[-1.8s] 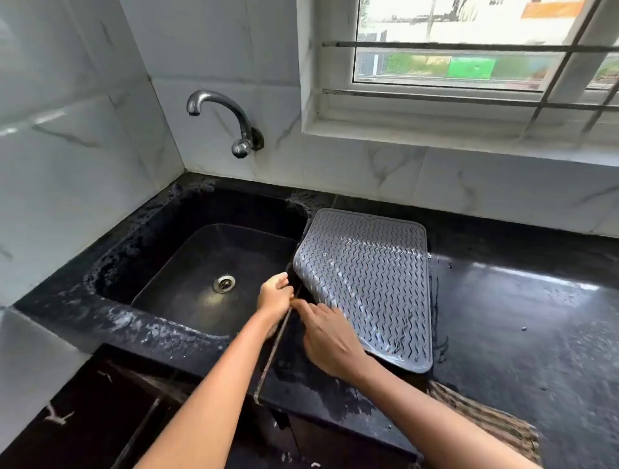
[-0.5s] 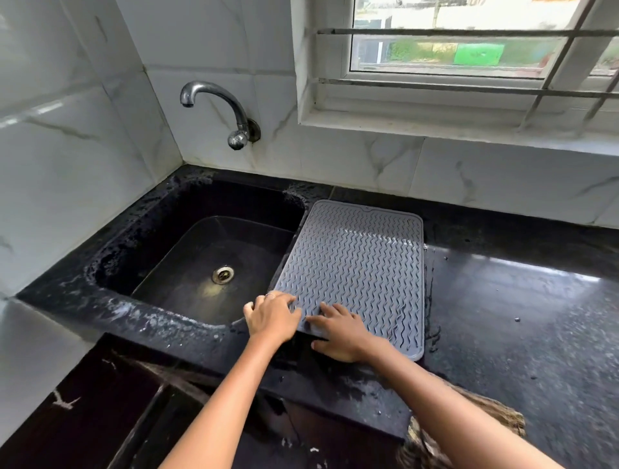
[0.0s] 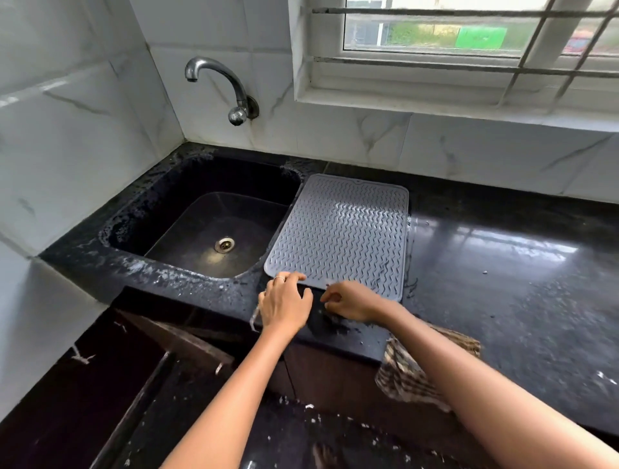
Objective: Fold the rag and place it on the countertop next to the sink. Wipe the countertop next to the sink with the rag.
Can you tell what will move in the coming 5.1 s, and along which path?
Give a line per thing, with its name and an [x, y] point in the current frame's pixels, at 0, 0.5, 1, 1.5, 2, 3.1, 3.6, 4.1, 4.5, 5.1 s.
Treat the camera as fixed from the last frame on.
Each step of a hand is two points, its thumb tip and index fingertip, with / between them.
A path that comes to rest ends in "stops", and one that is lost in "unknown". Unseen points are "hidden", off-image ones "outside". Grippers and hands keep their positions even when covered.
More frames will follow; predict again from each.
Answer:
brown striped rag: [424, 367] [424, 367] [429, 366] [376, 291] [376, 269] [353, 226] [393, 185] [377, 190] [419, 193] [402, 208]
left hand: [305, 285]/[302, 275] [385, 318]/[380, 324] [408, 322]/[394, 333] [367, 251]/[357, 234] [355, 261]/[349, 247] [356, 192]/[361, 213] [363, 196]/[355, 186] [362, 200]/[350, 184] [363, 200]/[351, 182] [361, 201]/[358, 183]
right hand: [328, 304]/[322, 301] [417, 307]/[413, 309] [438, 355]/[447, 341] [408, 264]/[379, 250] [393, 256]/[378, 225] [341, 235]/[356, 204] [402, 198]/[399, 170] [367, 186]/[357, 181] [412, 197]/[409, 195] [398, 207]/[388, 195]

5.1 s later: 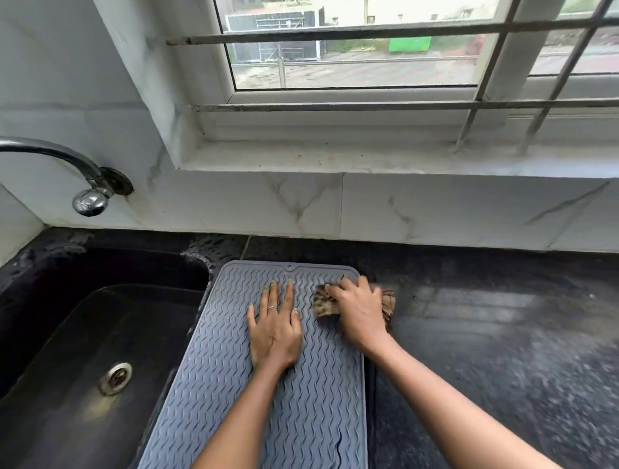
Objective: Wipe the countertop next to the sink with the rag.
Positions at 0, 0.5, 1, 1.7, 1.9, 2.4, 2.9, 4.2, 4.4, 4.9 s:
brown striped rag: [354, 303] [346, 285] [347, 343] [354, 352] [364, 324] [361, 354] [387, 295] [356, 366] [357, 398] [347, 380]
left hand: [294, 310]/[287, 279] [297, 309]/[290, 279] [297, 308]/[292, 280] [296, 307]/[293, 280] [296, 307]/[291, 281] [297, 307]/[291, 281] [323, 315]/[323, 287] [311, 310]/[313, 283] [313, 312]/[314, 286] [303, 338]/[309, 309]
right hand: [348, 307]/[332, 287] [345, 292]/[331, 261] [338, 344]/[324, 338] [343, 361]/[335, 357] [356, 318]/[344, 309] [351, 359]/[342, 355] [385, 289]/[377, 268] [354, 377]/[337, 372] [351, 395]/[336, 399] [339, 393]/[326, 391]

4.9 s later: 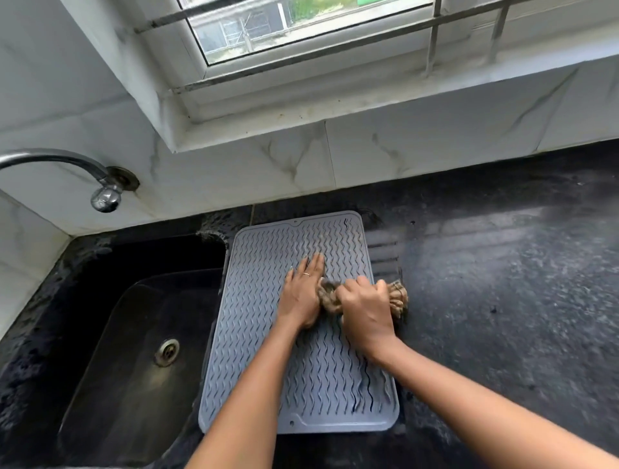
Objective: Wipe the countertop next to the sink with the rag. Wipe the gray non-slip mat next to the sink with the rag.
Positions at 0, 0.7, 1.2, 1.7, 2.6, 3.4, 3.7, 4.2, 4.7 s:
brown striped rag: [363, 297] [354, 300] [369, 294] [385, 399] [359, 313] [361, 377] [358, 415] [339, 322] [313, 338]
left hand: [319, 276]/[319, 252] [317, 300]/[316, 272] [325, 313]/[320, 285] [323, 315]/[317, 288] [311, 320]/[312, 303] [313, 322]/[316, 303] [316, 326]/[319, 305] [322, 314]/[319, 309] [304, 316]/[302, 309]
right hand: [357, 309]/[346, 310] [346, 312]/[337, 310] [361, 292]/[342, 276] [375, 394]/[360, 401] [348, 320]/[334, 310] [356, 387]/[342, 385] [354, 394]/[331, 398] [349, 301]/[335, 297] [370, 298]/[380, 275]

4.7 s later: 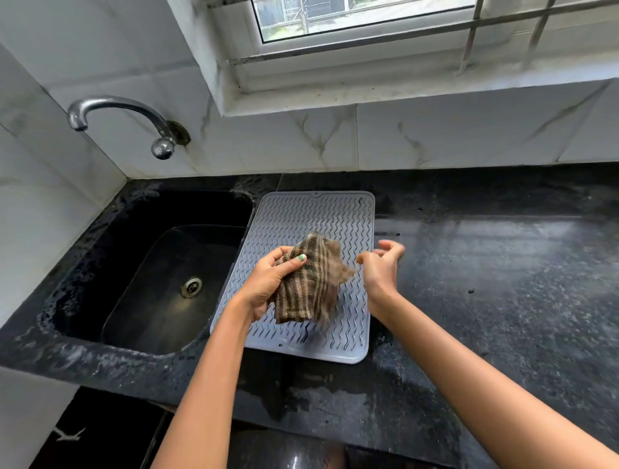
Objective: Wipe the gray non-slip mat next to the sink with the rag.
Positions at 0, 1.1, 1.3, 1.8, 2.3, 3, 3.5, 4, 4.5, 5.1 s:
brown striped rag: [309, 278] [351, 186] [340, 205] [328, 205] [349, 198] [330, 240] [338, 209] [338, 194] [322, 263] [328, 263]
left hand: [305, 260]/[305, 255] [314, 215]/[312, 199] [310, 216]/[308, 202] [311, 208]/[307, 199] [306, 199]/[298, 194] [302, 195]/[307, 199] [303, 194]/[305, 198] [304, 194]/[303, 197] [302, 196]/[308, 198] [308, 198]/[302, 196]
right hand: [363, 259]/[376, 243] [336, 199]/[335, 165] [328, 214]/[324, 193] [330, 200]/[322, 193] [346, 196]/[346, 199] [318, 241]/[317, 241] [323, 217]/[323, 216] [329, 196]/[327, 191] [315, 253]/[309, 253] [315, 276]/[315, 263]

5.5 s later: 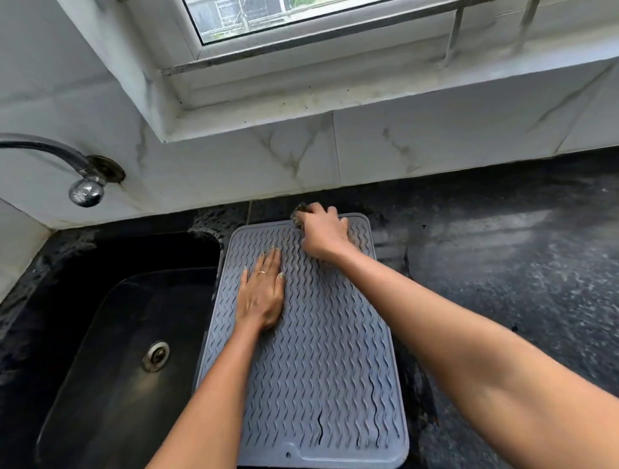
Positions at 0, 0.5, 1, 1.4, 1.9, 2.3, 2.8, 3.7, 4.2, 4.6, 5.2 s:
brown striped rag: [317, 222] [320, 316] [316, 298] [324, 250] [324, 377] [312, 310] [323, 287] [333, 351] [322, 322] [323, 435] [315, 413]
left hand: [279, 273]/[275, 248] [279, 273]/[276, 247] [277, 270]/[275, 245] [283, 294]/[279, 266] [284, 293]/[282, 267] [268, 325]/[267, 295] [267, 323]/[267, 294] [279, 344]/[271, 312] [252, 338]/[252, 310] [243, 335]/[242, 309] [251, 337]/[243, 312]
right hand: [308, 235]/[300, 220] [298, 321]/[293, 312] [301, 309]/[290, 304] [320, 265]/[307, 249] [317, 378]/[303, 376] [299, 325]/[291, 312] [311, 303]/[303, 282] [321, 370]/[307, 359] [305, 333]/[292, 319] [304, 450]/[290, 447] [298, 446]/[292, 451]

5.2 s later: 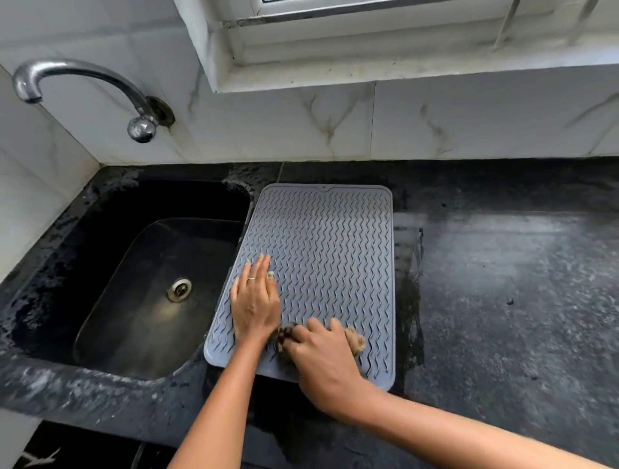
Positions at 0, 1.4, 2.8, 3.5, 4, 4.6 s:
brown striped rag: [320, 340] [320, 202] [298, 213] [281, 224] [310, 232] [314, 219]
left hand: [271, 274]/[266, 255] [275, 216]/[270, 202] [274, 203]/[237, 191] [246, 202]/[249, 190] [277, 180]/[288, 188] [283, 180]/[285, 187]
right hand: [303, 361]/[296, 366] [309, 201]/[300, 199] [280, 218]/[281, 219] [283, 218]/[265, 216] [293, 231]/[291, 229] [298, 219]/[297, 215]

